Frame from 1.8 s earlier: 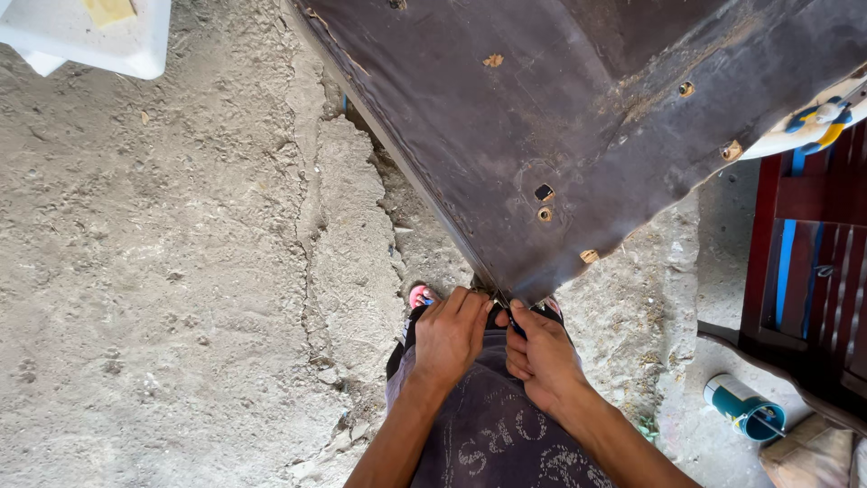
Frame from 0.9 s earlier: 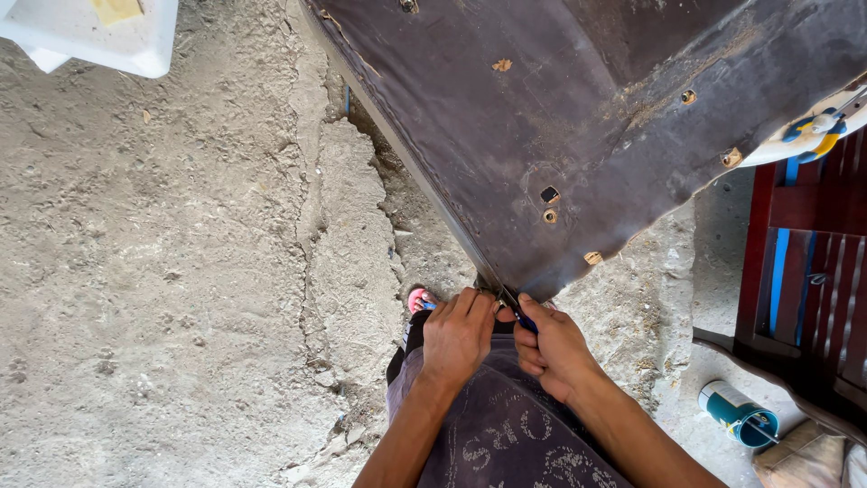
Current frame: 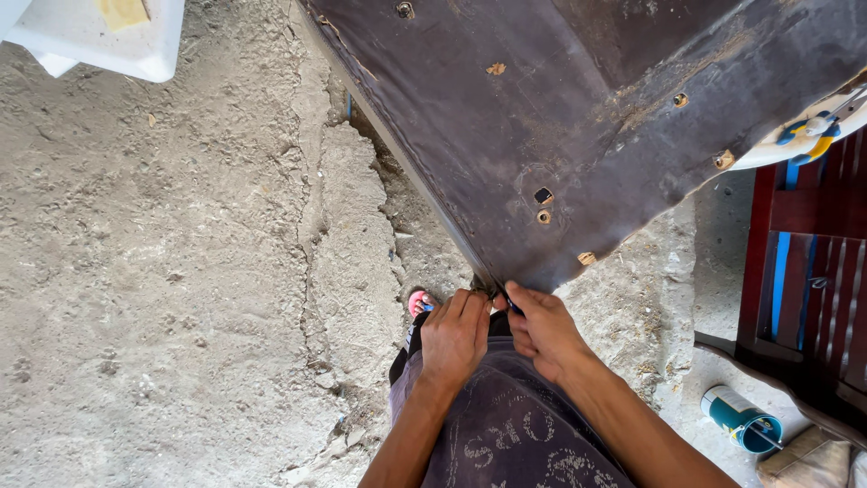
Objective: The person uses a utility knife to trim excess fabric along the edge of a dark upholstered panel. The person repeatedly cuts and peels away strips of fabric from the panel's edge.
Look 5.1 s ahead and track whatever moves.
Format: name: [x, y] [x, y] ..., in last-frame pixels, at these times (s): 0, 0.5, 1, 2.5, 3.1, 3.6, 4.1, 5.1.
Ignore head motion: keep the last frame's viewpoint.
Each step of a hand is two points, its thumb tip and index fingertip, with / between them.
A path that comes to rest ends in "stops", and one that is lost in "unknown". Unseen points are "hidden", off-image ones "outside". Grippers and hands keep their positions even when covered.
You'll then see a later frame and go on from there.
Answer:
blue-handled thread snips: [511, 301] [513, 323] [572, 298] [550, 289] [538, 348] [535, 340] [530, 328] [523, 342]
left hand: [487, 304]/[483, 299] [489, 301]/[488, 291] [530, 353]/[524, 333] [429, 393]/[415, 376] [530, 328]/[527, 326] [521, 321]/[515, 313] [524, 345]/[517, 330] [531, 381]/[516, 337]
right hand: [511, 284]/[500, 308] [527, 312]/[498, 332] [579, 301]/[557, 300] [553, 294]/[544, 288] [544, 350]/[535, 328] [550, 347]/[543, 334] [544, 345]/[539, 332] [533, 358]/[528, 347]

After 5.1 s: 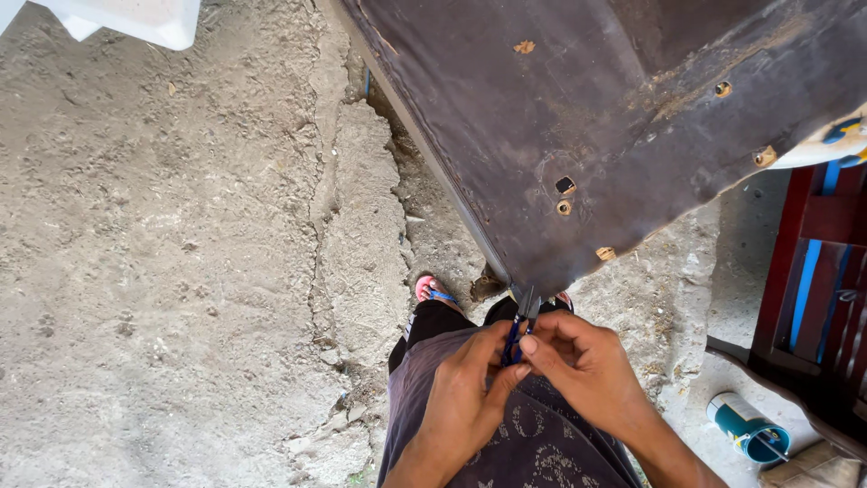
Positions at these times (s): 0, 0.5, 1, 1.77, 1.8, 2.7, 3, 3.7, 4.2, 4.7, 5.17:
blue-handled thread snips: [522, 327] [517, 324] [524, 326] [528, 328] [528, 328] [538, 321] [529, 327] [555, 299] [509, 293] [504, 286] [504, 282]
left hand: [526, 367]/[514, 321] [530, 364]/[522, 328] [532, 362]/[521, 331] [533, 354]/[515, 334] [533, 353]/[515, 334] [523, 344]/[518, 326] [523, 346]/[514, 331] [494, 320]/[483, 317] [486, 288]/[483, 282] stops
right hand: [531, 344]/[527, 333] [516, 345]/[518, 332] [528, 344]/[530, 335] [537, 338]/[538, 336] [537, 338]/[537, 336] [544, 330]/[540, 338] [534, 333]/[531, 335] [549, 310]/[558, 288] [512, 302]/[522, 285] [507, 296]/[520, 293] [507, 295]/[522, 289]

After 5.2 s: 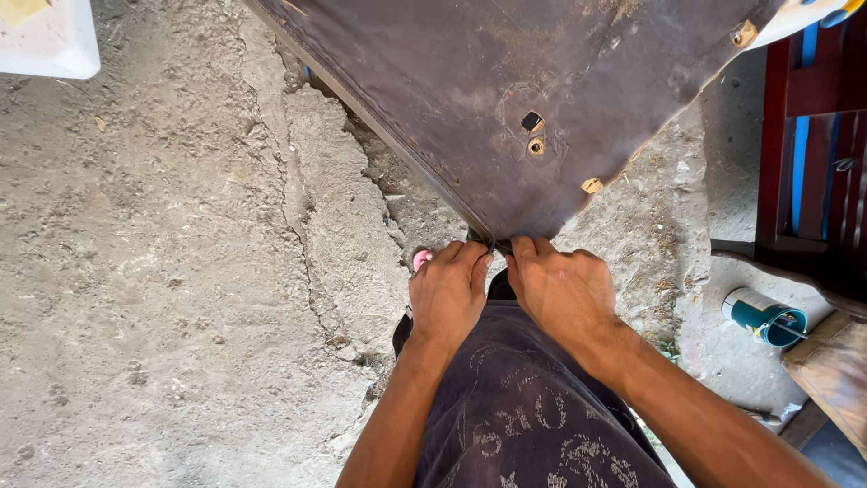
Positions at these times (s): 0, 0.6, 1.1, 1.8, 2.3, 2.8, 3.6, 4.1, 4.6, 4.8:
blue-handled thread snips: [504, 247] [500, 242] [511, 238] [515, 224] [505, 236] [529, 228] [517, 227] [505, 227] stops
left hand: [488, 255]/[482, 252] [490, 252]/[483, 252] [491, 254]/[485, 249] [493, 251]/[488, 246] [495, 246]/[489, 243] [503, 237]/[497, 238] [504, 232]/[497, 233] [497, 239]/[492, 239] [489, 244]/[485, 244] [491, 241]/[485, 243]
right hand: [511, 259]/[525, 248] [509, 253]/[523, 245] [519, 249]/[532, 237] [515, 235]/[529, 233] [505, 244]/[514, 241] [527, 239]/[538, 197] [521, 240]/[520, 211] [507, 243]/[509, 220] stops

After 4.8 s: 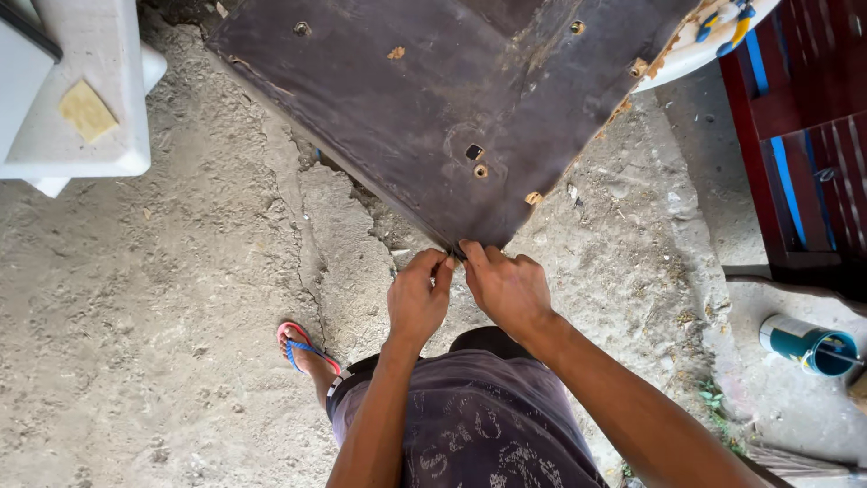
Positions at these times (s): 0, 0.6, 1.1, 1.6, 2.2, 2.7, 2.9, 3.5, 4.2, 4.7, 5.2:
blue-handled thread snips: [459, 252] [445, 254] [453, 252] [448, 252] [443, 253] [450, 247] [451, 254] [448, 250] [450, 260] [479, 260] [474, 280]
right hand: [469, 268]/[467, 246] [456, 267]/[461, 257] [459, 263]/[462, 247] [454, 258]/[462, 249] [450, 265]/[460, 254] [456, 256]/[457, 241] [457, 262]/[460, 249] [454, 254]/[456, 241] [459, 271]/[465, 262] [476, 269]/[483, 256] [483, 263]/[455, 288]

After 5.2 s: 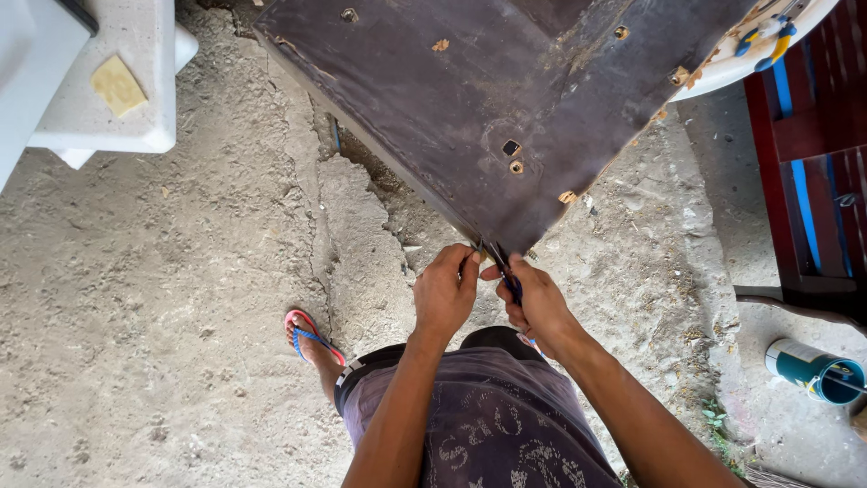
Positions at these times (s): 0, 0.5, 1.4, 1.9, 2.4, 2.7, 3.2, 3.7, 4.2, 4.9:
blue-handled thread snips: [507, 272] [497, 271] [495, 270] [495, 271] [492, 268] [494, 270] [494, 272] [494, 267] stops
right hand: [518, 256]/[487, 280] [501, 260]/[484, 277] [498, 262]/[484, 278] [496, 259]/[484, 276] [495, 258]/[485, 275] [497, 262]/[482, 277] [496, 261]/[478, 277] [496, 255]/[480, 272] stops

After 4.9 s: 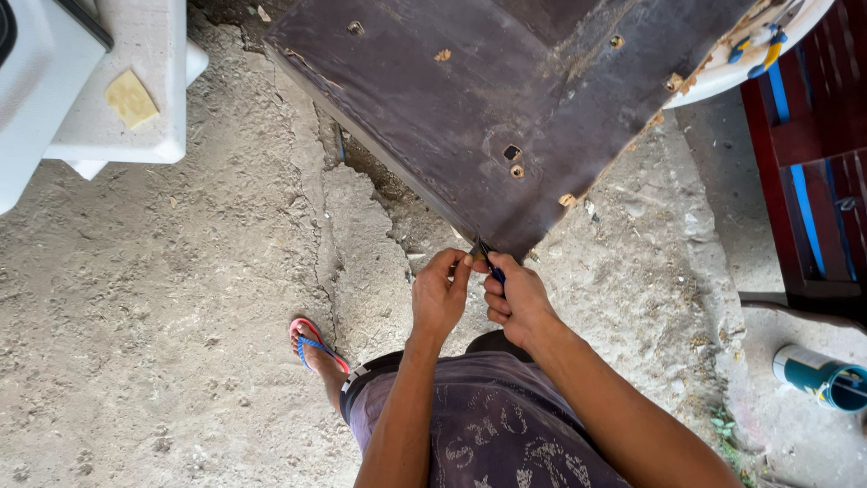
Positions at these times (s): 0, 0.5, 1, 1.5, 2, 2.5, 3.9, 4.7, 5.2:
blue-handled thread snips: [492, 266] [488, 263] [491, 265] [489, 262] [504, 236] [490, 236] [482, 239] [484, 240] [478, 235]
left hand: [468, 256]/[468, 261] [466, 255]/[466, 259] [464, 256]/[464, 261] [465, 259]/[464, 263] [490, 246]/[471, 248] [479, 241]/[473, 248] [471, 244]/[467, 252] stops
right hand: [496, 254]/[478, 269] [490, 251]/[479, 267] [494, 252]/[476, 267] [491, 252]/[480, 267] [499, 247]/[510, 222] [492, 247]/[494, 230] [492, 251]/[491, 233] [491, 250]/[493, 232] [481, 245]/[483, 226]

